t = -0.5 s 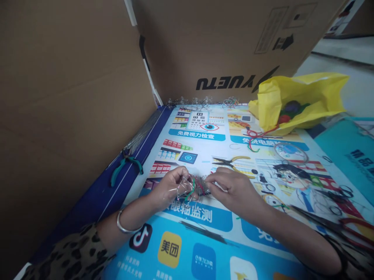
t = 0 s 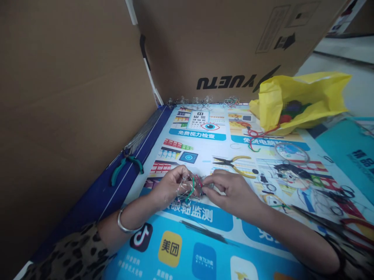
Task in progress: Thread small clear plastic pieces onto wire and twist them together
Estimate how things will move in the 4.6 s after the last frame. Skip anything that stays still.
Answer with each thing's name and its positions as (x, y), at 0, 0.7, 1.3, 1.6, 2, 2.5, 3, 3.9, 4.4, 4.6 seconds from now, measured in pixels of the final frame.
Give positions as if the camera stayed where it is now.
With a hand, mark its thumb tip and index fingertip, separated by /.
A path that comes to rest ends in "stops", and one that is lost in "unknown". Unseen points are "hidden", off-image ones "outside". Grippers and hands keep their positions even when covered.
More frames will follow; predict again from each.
silver wire craft with red and green ties: (192, 191) (192, 192) (193, 190) (196, 186) (200, 184) (196, 178) (195, 191) (206, 207) stops
left hand: (195, 184)/(184, 181) (196, 188)/(187, 184) (196, 186)/(188, 182) (191, 180)/(191, 180) (197, 189)/(193, 183) (186, 178)/(184, 179) (184, 201)/(183, 207) (194, 212)/(197, 215) (195, 202)/(204, 203) (200, 202)/(204, 197)
right hand: (206, 188)/(202, 189) (208, 187)/(205, 192) (211, 183)/(208, 187) (214, 181)/(211, 186) (214, 180)/(211, 185) (211, 187)/(207, 189) (212, 201)/(208, 205) (205, 205)/(205, 204) (210, 199)/(211, 206) (210, 200)/(210, 207)

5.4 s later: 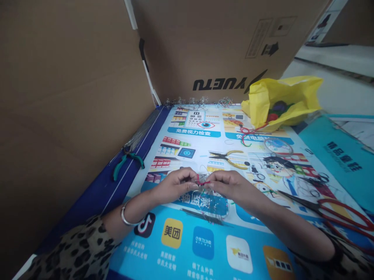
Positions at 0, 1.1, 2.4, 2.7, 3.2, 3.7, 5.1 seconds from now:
silver wire craft with red and green ties: (205, 193) (205, 193) (205, 190) (204, 188) (205, 191) (204, 192) (200, 186)
left hand: (198, 186)/(197, 184) (199, 189)/(202, 190) (203, 200)/(201, 189) (195, 183)/(198, 186) (196, 183)/(201, 179) (198, 189)/(202, 182) (193, 187)/(194, 190)
right hand: (207, 183)/(206, 190) (206, 195)/(223, 197) (208, 189)/(204, 191) (208, 188)/(203, 190) (206, 188)/(202, 189) (207, 190)/(204, 190) (206, 194)/(199, 196)

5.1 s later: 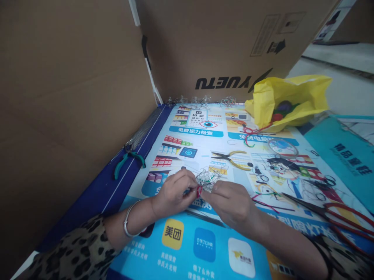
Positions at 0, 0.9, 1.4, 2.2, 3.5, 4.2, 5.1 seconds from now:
left hand: (195, 188)/(196, 191) (196, 187)/(198, 190) (192, 178)/(194, 177) (195, 174)/(191, 177) (198, 185)/(195, 179) (196, 183)/(194, 181) (194, 184)/(194, 183)
right hand: (209, 195)/(201, 197) (208, 185)/(204, 188) (207, 190)/(209, 196) (207, 187)/(206, 187) (206, 188)/(207, 190) (207, 187)/(200, 187) (209, 190)/(201, 188)

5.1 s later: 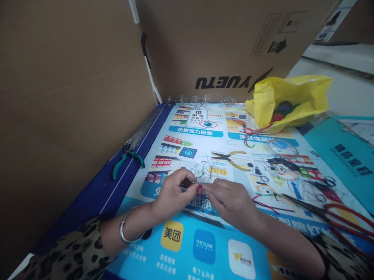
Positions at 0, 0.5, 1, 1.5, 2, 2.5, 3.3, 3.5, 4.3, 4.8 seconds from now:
left hand: (194, 185)/(194, 184) (193, 185)/(194, 185) (196, 182)/(195, 184) (195, 179)/(195, 179) (196, 179)/(191, 178) (195, 179)/(190, 174) (192, 186)/(196, 188) (192, 187)/(197, 189) (202, 194)/(196, 188) (195, 182)/(196, 183)
right hand: (209, 191)/(201, 189) (212, 185)/(203, 185) (211, 184)/(203, 185) (210, 183)/(205, 184) (209, 184)/(204, 186) (212, 183)/(206, 184) (211, 186)/(206, 186) (211, 187)/(205, 183) (208, 185)/(207, 187) (206, 188)/(207, 190)

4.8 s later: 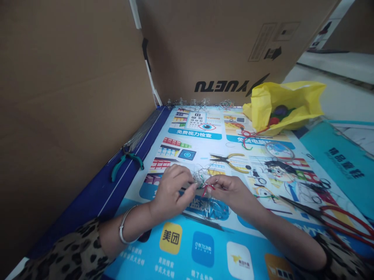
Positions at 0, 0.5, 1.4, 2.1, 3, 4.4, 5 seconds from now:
silver wire craft with red and green ties: (205, 190) (200, 180) (201, 167) (203, 176) (198, 170) (205, 166) (207, 163)
left hand: (195, 184)/(195, 185) (195, 164)/(192, 171) (198, 151)/(193, 157) (201, 159)/(197, 165) (194, 152)/(189, 158) (188, 148)/(186, 153) (191, 153)/(191, 157)
right hand: (204, 190)/(206, 192) (206, 173)/(209, 181) (210, 156)/(211, 164) (208, 168)/(211, 175) (215, 182)/(210, 180) (223, 167)/(223, 174) (230, 161)/(231, 168)

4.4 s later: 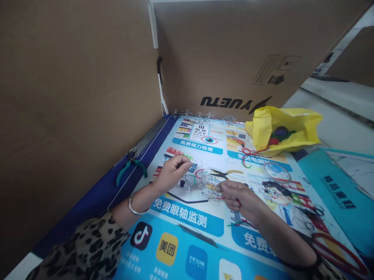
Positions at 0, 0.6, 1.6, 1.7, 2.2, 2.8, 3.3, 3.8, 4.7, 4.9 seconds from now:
left hand: (191, 164)/(188, 167) (194, 169)/(193, 172) (191, 169)/(192, 171) (191, 169)/(192, 171) (193, 173)/(192, 172) (189, 171)/(189, 172) (191, 175)/(192, 176) (194, 176)/(193, 178) (195, 175)/(198, 171) (191, 181)/(197, 177)
right hand: (221, 185)/(221, 191) (228, 181)/(229, 187) (223, 184)/(225, 193) (223, 184)/(225, 192) (224, 187)/(226, 197) (219, 195)/(219, 205) (217, 195)/(215, 205) (203, 199)/(208, 190) (213, 184)/(219, 189) (215, 182)/(221, 188)

